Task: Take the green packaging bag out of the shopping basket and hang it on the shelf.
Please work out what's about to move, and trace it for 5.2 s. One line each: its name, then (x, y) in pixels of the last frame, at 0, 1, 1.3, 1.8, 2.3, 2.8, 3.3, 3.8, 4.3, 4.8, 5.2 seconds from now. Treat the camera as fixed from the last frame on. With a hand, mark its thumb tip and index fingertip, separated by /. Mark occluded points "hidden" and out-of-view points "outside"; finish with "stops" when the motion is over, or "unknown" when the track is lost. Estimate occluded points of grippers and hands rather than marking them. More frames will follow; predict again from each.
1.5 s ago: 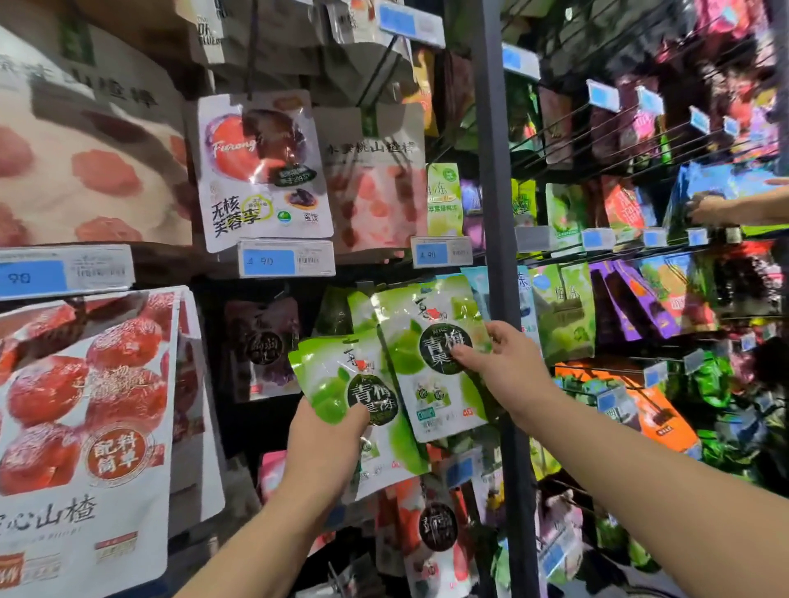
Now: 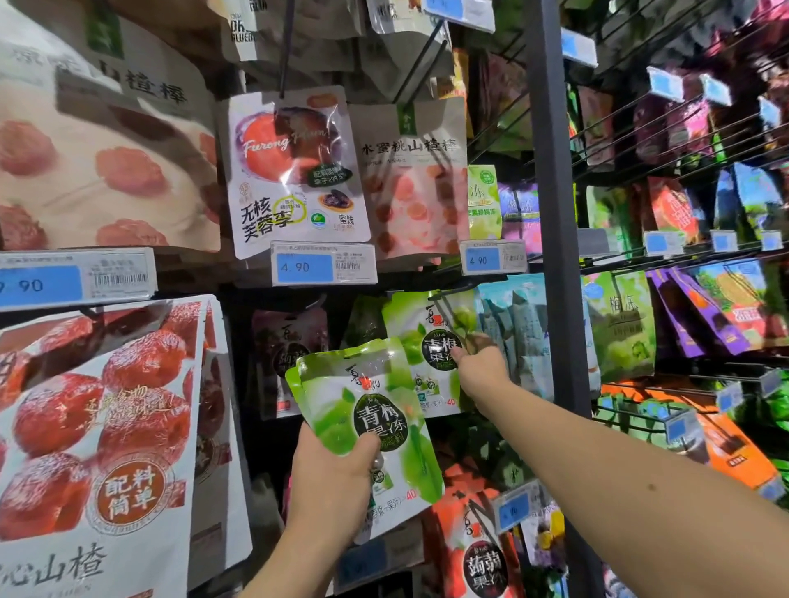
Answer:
green plum jelly pouch: (434, 351) (418, 350) (418, 349) (422, 357) (447, 367) (447, 367) (447, 367) (447, 367) hidden hidden hidden
green plum jelly pouch: (374, 434) (373, 433) (378, 430) (371, 431) (429, 428) (500, 378) (488, 349) (474, 352) (445, 353) (428, 350) (442, 348)
green plum jelly pouch: (339, 425) (339, 427) (342, 425) (333, 426) (369, 421) (405, 432) (401, 436) (390, 426) (376, 422) (372, 417) (394, 420)
left hand: (370, 431)/(357, 417) (371, 436)/(363, 422) (372, 436)/(366, 419) (368, 431)/(356, 422) (431, 415)/(393, 406) (409, 409)/(399, 412) (401, 414)/(400, 411) (389, 410)/(382, 399) (373, 408)/(366, 395) (366, 400)/(359, 409) (388, 404)/(379, 394)
right hand: (455, 346)/(466, 342) (443, 347)/(459, 358) (440, 345)/(454, 358) (455, 345)/(465, 363) (440, 408)/(459, 406) (518, 364)/(537, 348) (503, 337)/(527, 322) (487, 347)/(521, 326) (461, 374)/(477, 355) (438, 370)/(451, 354) (461, 361)/(476, 353)

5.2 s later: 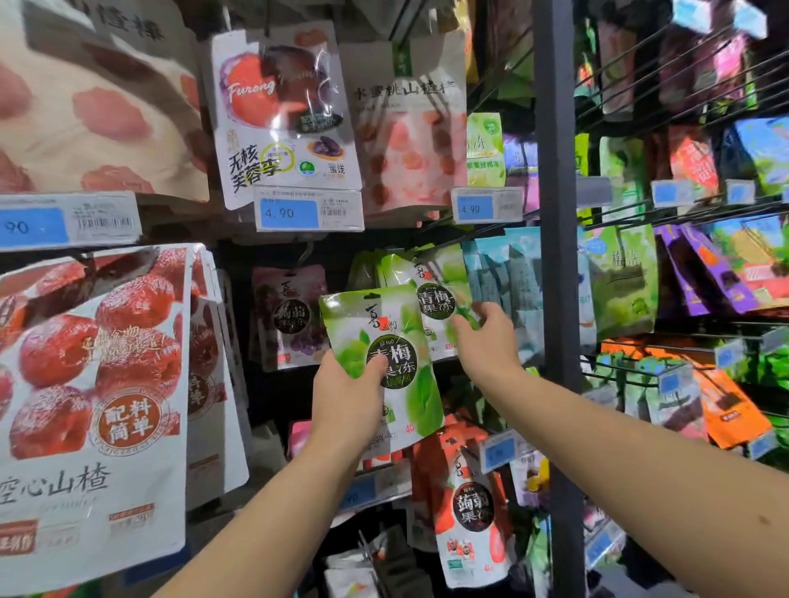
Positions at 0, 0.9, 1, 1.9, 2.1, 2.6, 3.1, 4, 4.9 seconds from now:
green plum jelly pouch: (434, 300) (408, 278) (408, 278) hidden hidden hidden hidden hidden hidden
green plum jelly pouch: (385, 367) (471, 294) (470, 296) (445, 308) (437, 308) (430, 307) (432, 302) (447, 319) (447, 319)
left hand: (378, 352)/(371, 343) (443, 316)/(438, 305) (442, 315)/(437, 304) (421, 327)/(416, 324) (411, 328)/(408, 323) (401, 325)/(397, 323) (449, 363)/(442, 354) outside outside
right hand: (453, 313)/(470, 307) (496, 286)/(500, 292) (495, 288)/(498, 294) (466, 325)/(477, 305) (465, 324)/(474, 306) (450, 324)/(463, 312) (486, 368)/(494, 346) outside outside

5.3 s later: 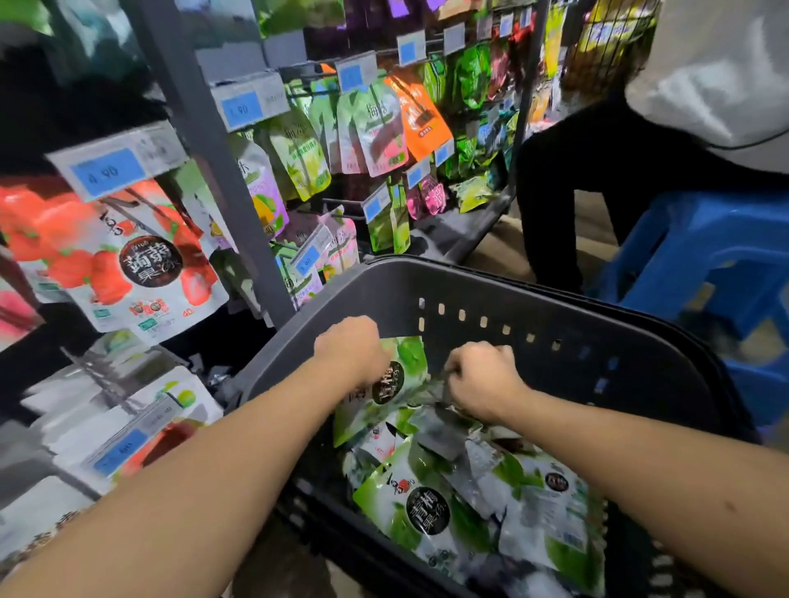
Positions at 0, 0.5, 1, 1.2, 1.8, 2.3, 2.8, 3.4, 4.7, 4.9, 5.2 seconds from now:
green plum jelly pouch: (382, 385) (389, 396) (404, 341) (409, 330) (425, 292) (405, 283) (400, 305) (364, 306) (357, 295) (344, 295) (333, 297)
green plum jelly pouch: (441, 428) (426, 465) (444, 409) (455, 398) (467, 384) (473, 347) (443, 245) (412, 296) (385, 297) (371, 296) (360, 298)
green plum jelly pouch: hidden hidden hidden hidden hidden hidden (412, 426) (412, 426) (412, 426) (400, 411) (406, 415)
left hand: (375, 350)/(368, 350) (393, 362)/(400, 356) (404, 321)/(352, 260) (403, 311)/(324, 265) (410, 319)/(416, 322) (411, 323)/(411, 338) (384, 276)/(405, 304) (400, 294)/(414, 305) (397, 309)/(390, 301) (384, 307)/(377, 304) (375, 305)/(365, 311)
right hand: (458, 373)/(447, 373) (433, 413)/(437, 416) (459, 343)/(446, 345) (470, 334)/(458, 338) (498, 322)/(490, 316) (520, 301)/(510, 300) (479, 248)/(460, 235) (420, 364)/(407, 339) (435, 402)/(438, 390) (417, 438)/(425, 415) (434, 450)/(431, 427)

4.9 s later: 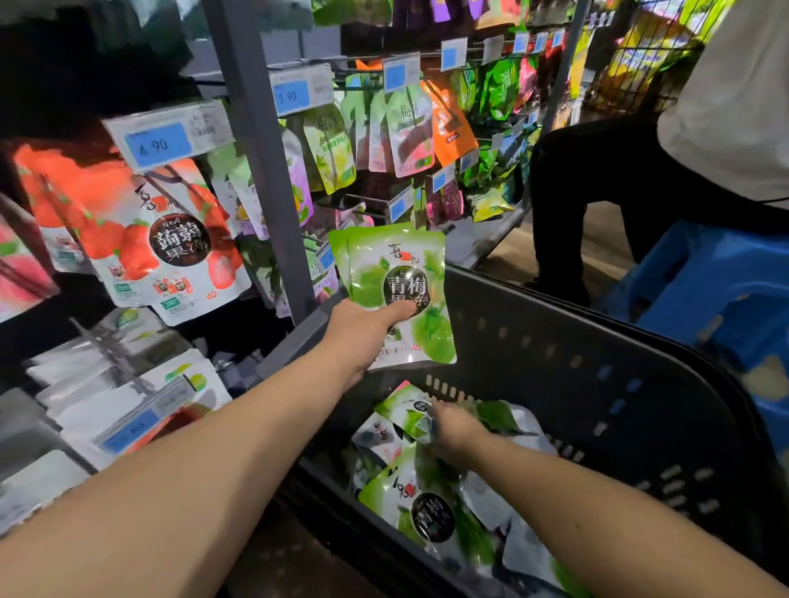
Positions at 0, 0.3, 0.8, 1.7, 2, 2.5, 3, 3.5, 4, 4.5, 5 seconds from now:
green plum jelly pouch: (372, 292) (361, 293) (333, 286) outside hidden outside outside outside outside outside outside
green plum jelly pouch: (399, 296) (388, 298) (365, 293) outside hidden outside outside outside outside outside outside
green plum jelly pouch: (417, 414) (421, 419) (471, 401) hidden hidden hidden outside outside outside outside outside
left hand: (412, 309)/(404, 305) (403, 305)/(391, 311) (383, 300)/(368, 298) outside/(34, 348) unknown
right hand: (426, 443)/(433, 421) (441, 456)/(438, 433) (498, 396)/(484, 391) (196, 301)/(270, 286) outside/(154, 163) outside outside outside outside outside outside

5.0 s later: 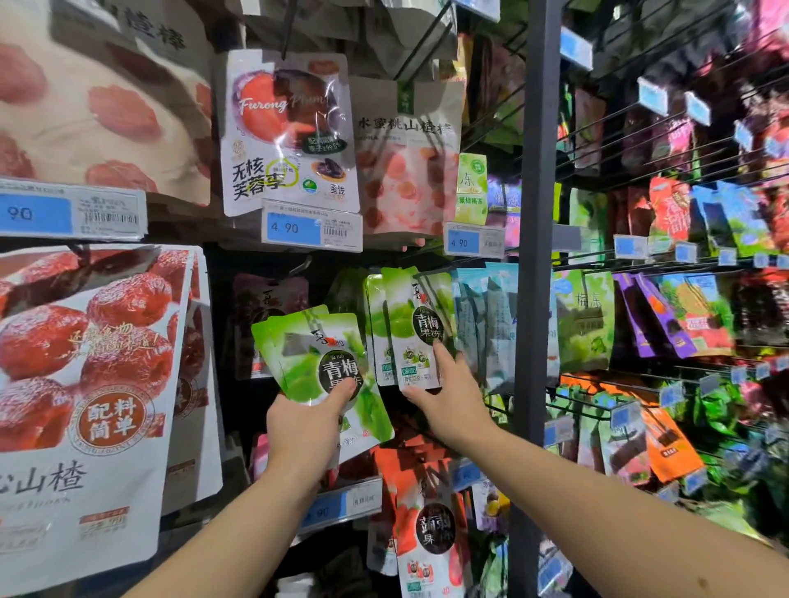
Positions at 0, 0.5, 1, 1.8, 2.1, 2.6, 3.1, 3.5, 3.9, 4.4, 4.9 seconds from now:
green plum jelly pouch: (311, 382) (319, 378) (375, 378) (374, 384) (376, 383) (358, 381) (351, 383) (342, 379) (351, 377) (373, 370) (417, 370)
green plum jelly pouch: (335, 385) (343, 380) (400, 374) (465, 345) (463, 332) (465, 325) (449, 332) (438, 332) (426, 328) (427, 323) (392, 313)
green plum jelly pouch: (420, 327) (409, 326) (385, 297) (385, 297) (385, 297) (385, 297) (385, 297) hidden hidden hidden hidden
left hand: (352, 376)/(336, 381) (363, 377)/(353, 375) (416, 371)/(401, 372) (372, 365)/(375, 365) (375, 363)/(379, 363) (355, 360)/(361, 362) (349, 360)/(356, 367) (338, 357)/(341, 366) (348, 357)/(350, 364) (373, 352)/(374, 353) (419, 350)/(412, 345)
right hand: (403, 387)/(437, 339) (392, 381)/(425, 335) (439, 359)/(439, 369) (492, 352)/(496, 355) (488, 338)/(492, 341) (483, 337)/(488, 344) (464, 340)/(467, 344) (437, 362)/(487, 336) (422, 368)/(447, 337) (422, 368)/(441, 341) (469, 361)/(464, 367)

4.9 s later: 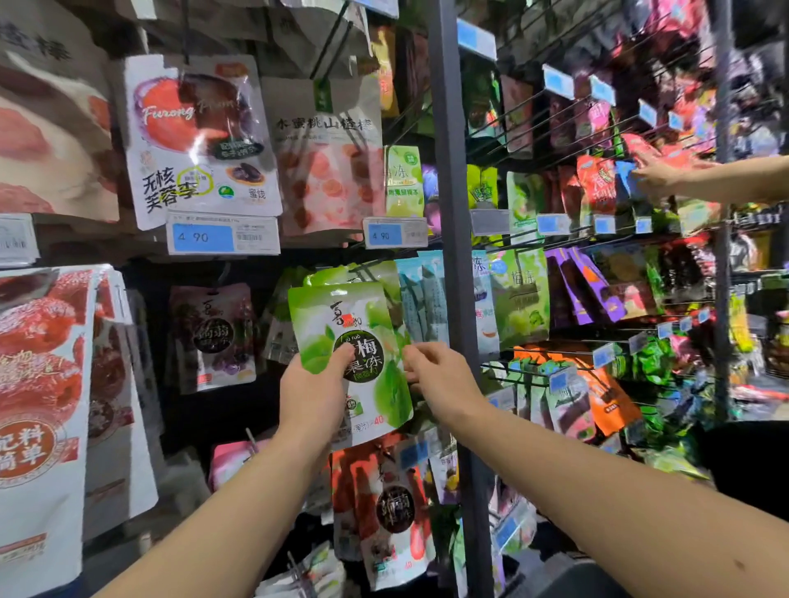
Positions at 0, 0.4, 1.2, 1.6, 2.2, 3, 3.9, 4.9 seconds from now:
green plum jelly pouch: (351, 361) (389, 348) (386, 321) (372, 322) (359, 322) (359, 321) (356, 323) (360, 339)
left hand: (350, 342)/(345, 338) (379, 355)/(371, 346) (383, 347)/(359, 317) (369, 363)/(353, 325) (351, 354)/(315, 330) (356, 347)/(335, 336) (340, 352)/(334, 357) (456, 546)/(461, 567)
right hand: (403, 348)/(401, 353) (426, 342)/(427, 348) (424, 318)/(432, 317) (387, 352)/(411, 316) (371, 346)/(417, 314) (376, 341)/(398, 328) (361, 348)/(395, 331) (477, 557)/(486, 523)

